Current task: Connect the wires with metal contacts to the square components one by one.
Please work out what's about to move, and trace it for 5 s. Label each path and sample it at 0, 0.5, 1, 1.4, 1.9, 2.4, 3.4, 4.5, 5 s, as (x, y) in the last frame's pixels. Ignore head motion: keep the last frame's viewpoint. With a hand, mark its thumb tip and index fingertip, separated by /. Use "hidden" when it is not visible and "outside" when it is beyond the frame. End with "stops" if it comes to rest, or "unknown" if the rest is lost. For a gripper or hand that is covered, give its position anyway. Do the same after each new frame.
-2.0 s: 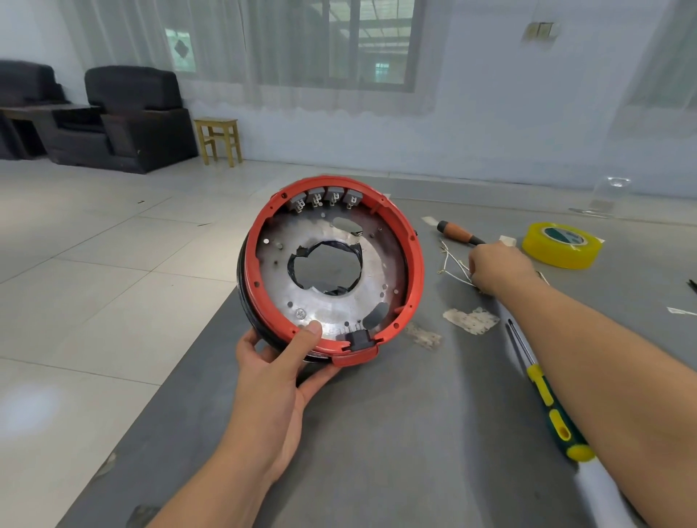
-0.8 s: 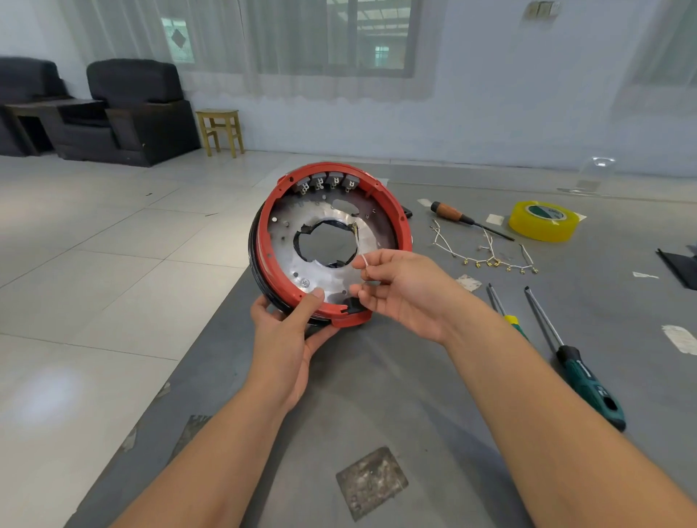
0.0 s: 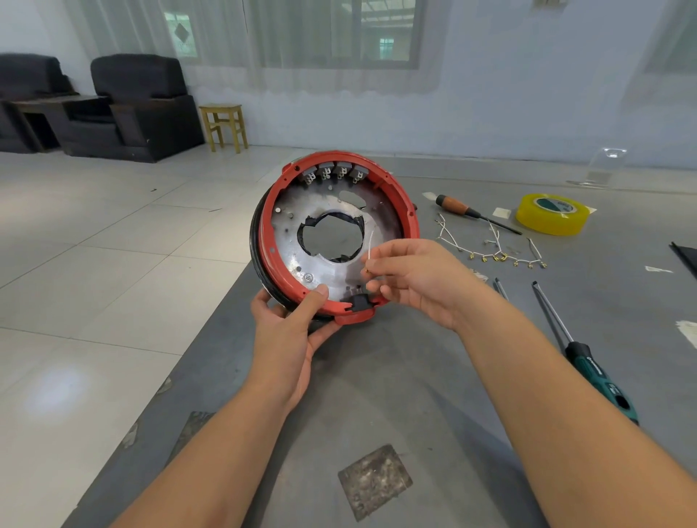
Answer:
red and black cable reel housing: (334, 237) (325, 233) (323, 232) (327, 232) (318, 234) (318, 233) (317, 234) (297, 237) (309, 236)
short white wire with metal contacts: (369, 248) (464, 232) (462, 236) stops
short white wire with brass terminal: hidden hidden hidden hidden hidden hidden hidden (401, 258) (387, 239)
left hand: (323, 290)/(290, 280) (322, 279)/(286, 272) (319, 281)/(286, 273) (323, 281)/(287, 272) (316, 280)/(279, 274) (317, 280)/(279, 273) (314, 278)/(280, 275) (298, 283)/(263, 278) (304, 286)/(270, 273)
right hand: (366, 266)/(364, 261) (478, 242)/(467, 242) (475, 234)/(476, 234) (471, 232)/(476, 233) (423, 250)/(416, 243) (425, 242)/(422, 245) (418, 249)/(416, 245) (395, 269)/(391, 266) (373, 258)/(374, 251)

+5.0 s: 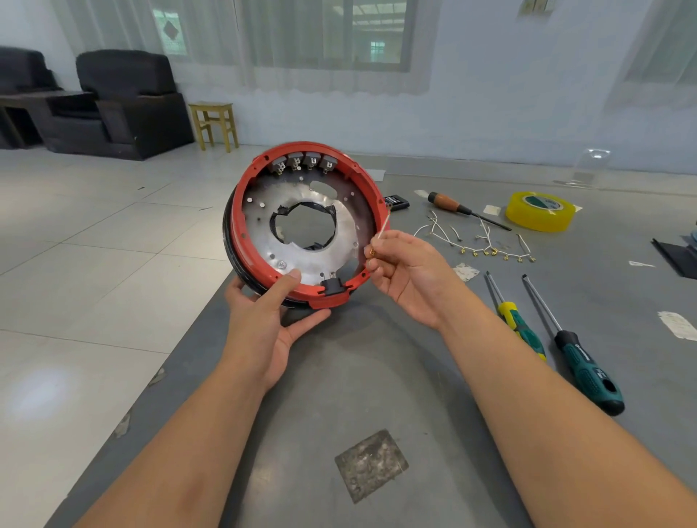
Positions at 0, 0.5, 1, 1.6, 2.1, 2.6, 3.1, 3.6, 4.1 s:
red and black cable reel housing: (306, 225) (329, 223) (341, 226) (357, 236) stops
short white wire with brass terminal: (383, 229) (348, 248) (347, 251) (346, 252) (352, 259) (348, 263) (347, 264) stops
left hand: (301, 275)/(266, 263) (313, 286)/(284, 241) (301, 274)/(275, 264) (300, 264)/(270, 255) (311, 270)/(295, 266) (308, 276)/(308, 264) stops
right hand: (370, 247)/(371, 240) (337, 264)/(348, 263) (336, 268)/(347, 264) (331, 272)/(341, 259) (340, 276)/(344, 252) (338, 280)/(341, 256) (335, 279)/(340, 251) (335, 282)/(338, 246) (326, 289)/(332, 250)

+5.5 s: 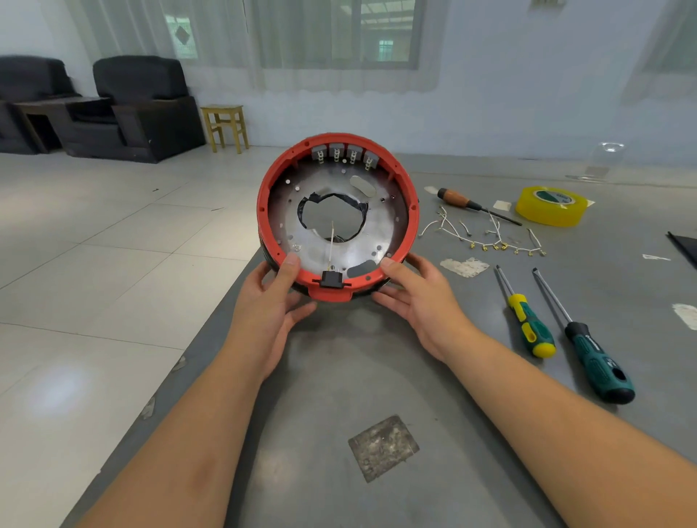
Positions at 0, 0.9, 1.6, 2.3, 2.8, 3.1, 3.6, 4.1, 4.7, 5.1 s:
red and black cable reel housing: (338, 217) (298, 221) (300, 216) (300, 221) (296, 217) (286, 217) (314, 219) (327, 219) stops
short white wire with brass terminal: (332, 244) (301, 239) (300, 240) (301, 242) (299, 239) (292, 241) (315, 245) (324, 249) (328, 249) (332, 244)
white wire with ring terminal: hidden hidden (411, 233) (386, 284) (384, 268) (388, 249) (390, 245) (374, 222) (361, 222) (360, 222)
left hand: (296, 255)/(293, 254) (317, 265)/(298, 270) (315, 262)/(302, 268) (315, 270)/(289, 276) (312, 268)/(285, 272) (307, 268)/(275, 273) (322, 274)/(285, 270) (330, 275)/(289, 268) (333, 277)/(288, 265) (336, 282)/(293, 269)
right hand: (380, 263)/(394, 253) (409, 264)/(410, 263) (395, 255)/(407, 263) (391, 301)/(395, 292) (402, 283)/(407, 293) (400, 269)/(391, 265) (382, 265)/(380, 265) (356, 241)/(361, 244) (341, 251)/(350, 240) (348, 255)/(354, 244)

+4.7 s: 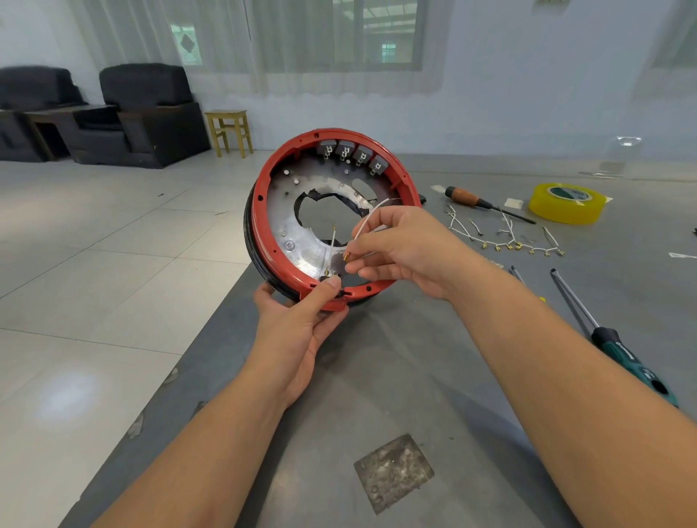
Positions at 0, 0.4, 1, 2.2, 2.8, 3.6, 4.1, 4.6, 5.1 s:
red and black cable reel housing: (332, 218) (335, 219) (341, 218) (345, 218) (344, 216) (339, 217) (339, 215) (330, 220) (350, 222)
white wire with ring terminal: (367, 219) (366, 219) (354, 221) (344, 226) (344, 225) (343, 227) (344, 225) (328, 221) (349, 226)
left hand: (337, 279)/(289, 267) (340, 285)/(294, 271) (348, 289)/(294, 265) (349, 295)/(300, 269) (350, 298)/(298, 268) (352, 295)/(296, 269) (351, 291)/(293, 266) (329, 276)/(292, 267) (344, 285)/(300, 269)
right hand: (346, 251)/(355, 238) (353, 255)/(360, 243) (345, 263)/(354, 250) (341, 267)/(348, 273) (342, 269)/(349, 279) (341, 272)/(347, 277) (339, 270)/(344, 277) (358, 261)/(367, 268) (350, 235)/(357, 260)

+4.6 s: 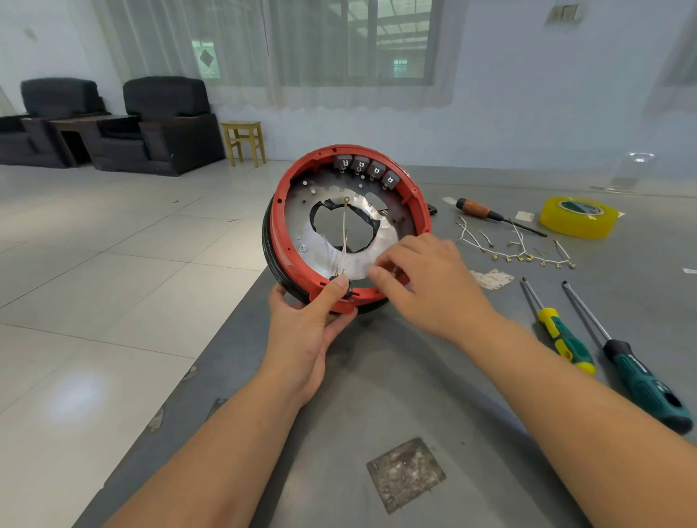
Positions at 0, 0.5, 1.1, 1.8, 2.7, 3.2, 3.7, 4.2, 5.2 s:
red and black cable reel housing: (346, 228) (366, 230) (360, 234) (364, 234) (365, 233) (361, 235) (368, 239) (359, 236) (363, 286)
short white wire with brass terminal: (344, 253) (350, 253) (359, 252) (348, 248) hidden hidden (338, 265) (329, 270) hidden
white wire with ring terminal: (344, 229) (365, 234) (362, 242) (369, 245) (353, 269) (348, 245) (344, 257) (343, 260) (340, 262)
left hand: (344, 281)/(308, 272) (359, 290)/(315, 274) (356, 287)/(315, 276) (368, 297)/(318, 276) (368, 296)/(318, 274) (351, 286)/(316, 277) (347, 290)/(324, 282) (350, 292)/(314, 282) (349, 286)/(302, 314)
right hand: (373, 268)/(381, 275) (366, 242)/(371, 267) (363, 256)/(362, 260) (350, 260)/(352, 263) (354, 267)/(338, 267) (376, 295)/(384, 269) (394, 314)/(439, 229) (423, 301)/(444, 237) (430, 257)/(411, 253)

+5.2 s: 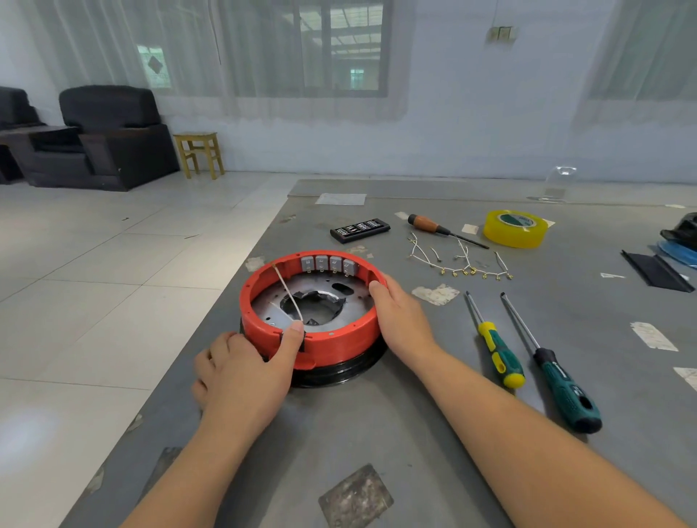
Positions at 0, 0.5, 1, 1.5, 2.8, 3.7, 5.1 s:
white wire with metal contacts: (502, 263) (502, 263) (500, 256) (509, 244) (499, 265) hidden (507, 268)
long white wire with metal contacts: (418, 253) (418, 253) (418, 253) (418, 253) (418, 253) (418, 247) (416, 273)
left hand: (297, 319)/(254, 346) (358, 332)/(352, 291) (456, 347)/(454, 328) (456, 347)/(454, 327) (450, 339)/(439, 321) (440, 334)/(441, 325) (360, 298)/(362, 292)
right hand: (377, 282)/(360, 278) (409, 272)/(409, 267) (491, 271)/(487, 265) (486, 268)/(487, 269) (483, 264)/(482, 268) (443, 263)/(443, 262) (404, 279)/(398, 282)

